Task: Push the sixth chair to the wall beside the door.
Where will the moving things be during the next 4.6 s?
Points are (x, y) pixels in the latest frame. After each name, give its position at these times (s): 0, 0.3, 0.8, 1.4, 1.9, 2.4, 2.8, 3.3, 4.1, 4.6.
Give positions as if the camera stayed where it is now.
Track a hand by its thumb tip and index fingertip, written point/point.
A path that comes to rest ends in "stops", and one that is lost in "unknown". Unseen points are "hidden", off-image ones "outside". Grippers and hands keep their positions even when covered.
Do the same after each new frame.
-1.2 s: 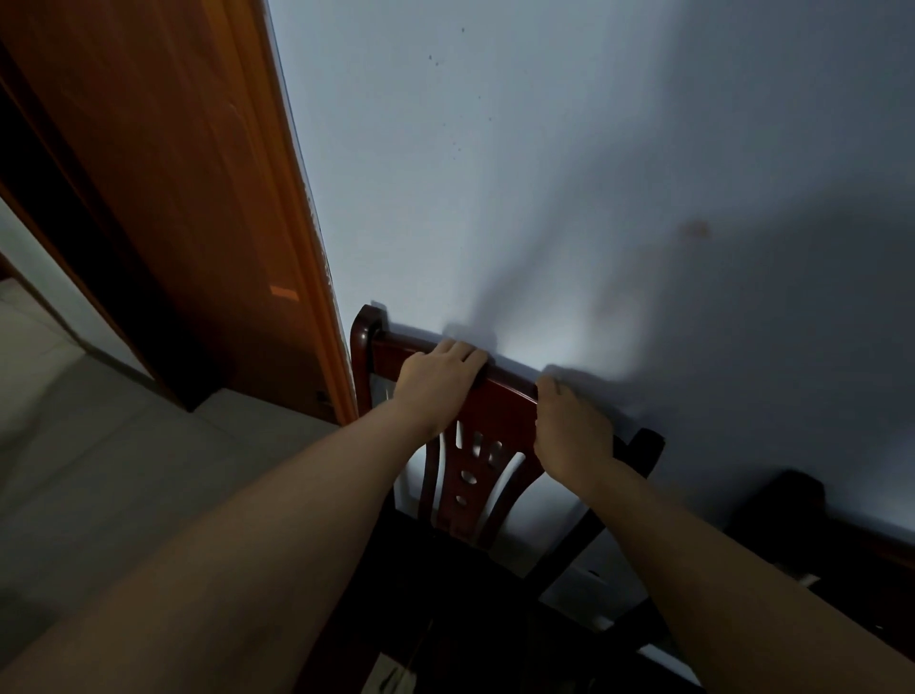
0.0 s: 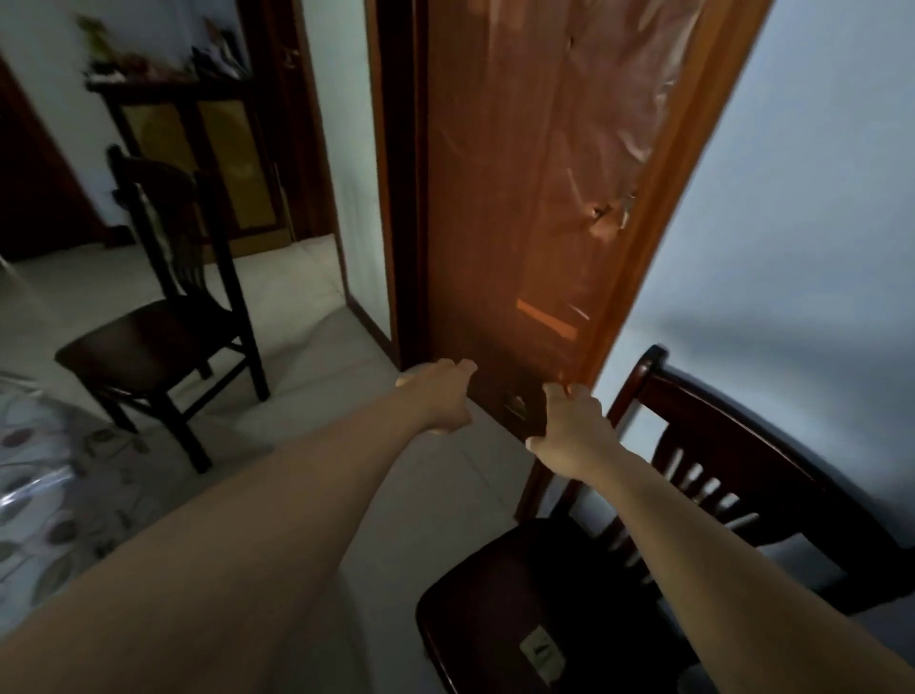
dark red wooden chair with slatted back: (179, 315) (179, 315) (179, 315) (179, 315) (179, 315) (179, 315) (204, 304) (203, 305) (277, 252) (329, 251)
left hand: (468, 416)/(470, 361) (325, 386)/(319, 339) (181, 342)/(168, 303) (169, 235)/(156, 214) (132, 189)/(123, 168) (152, 176)/(147, 152) (161, 179)/(166, 168) (150, 171)/(155, 171) (225, 130)/(227, 129) (308, 131)/(310, 133)
right hand: (524, 436)/(546, 384) (383, 399)/(407, 345) (242, 336)/(258, 297) (206, 231)/(209, 206) (159, 192)/(163, 169) (165, 174)/(170, 153) (170, 183)/(179, 179) (171, 185)/(169, 182) (239, 150)/(239, 146) (320, 151)/(322, 148)

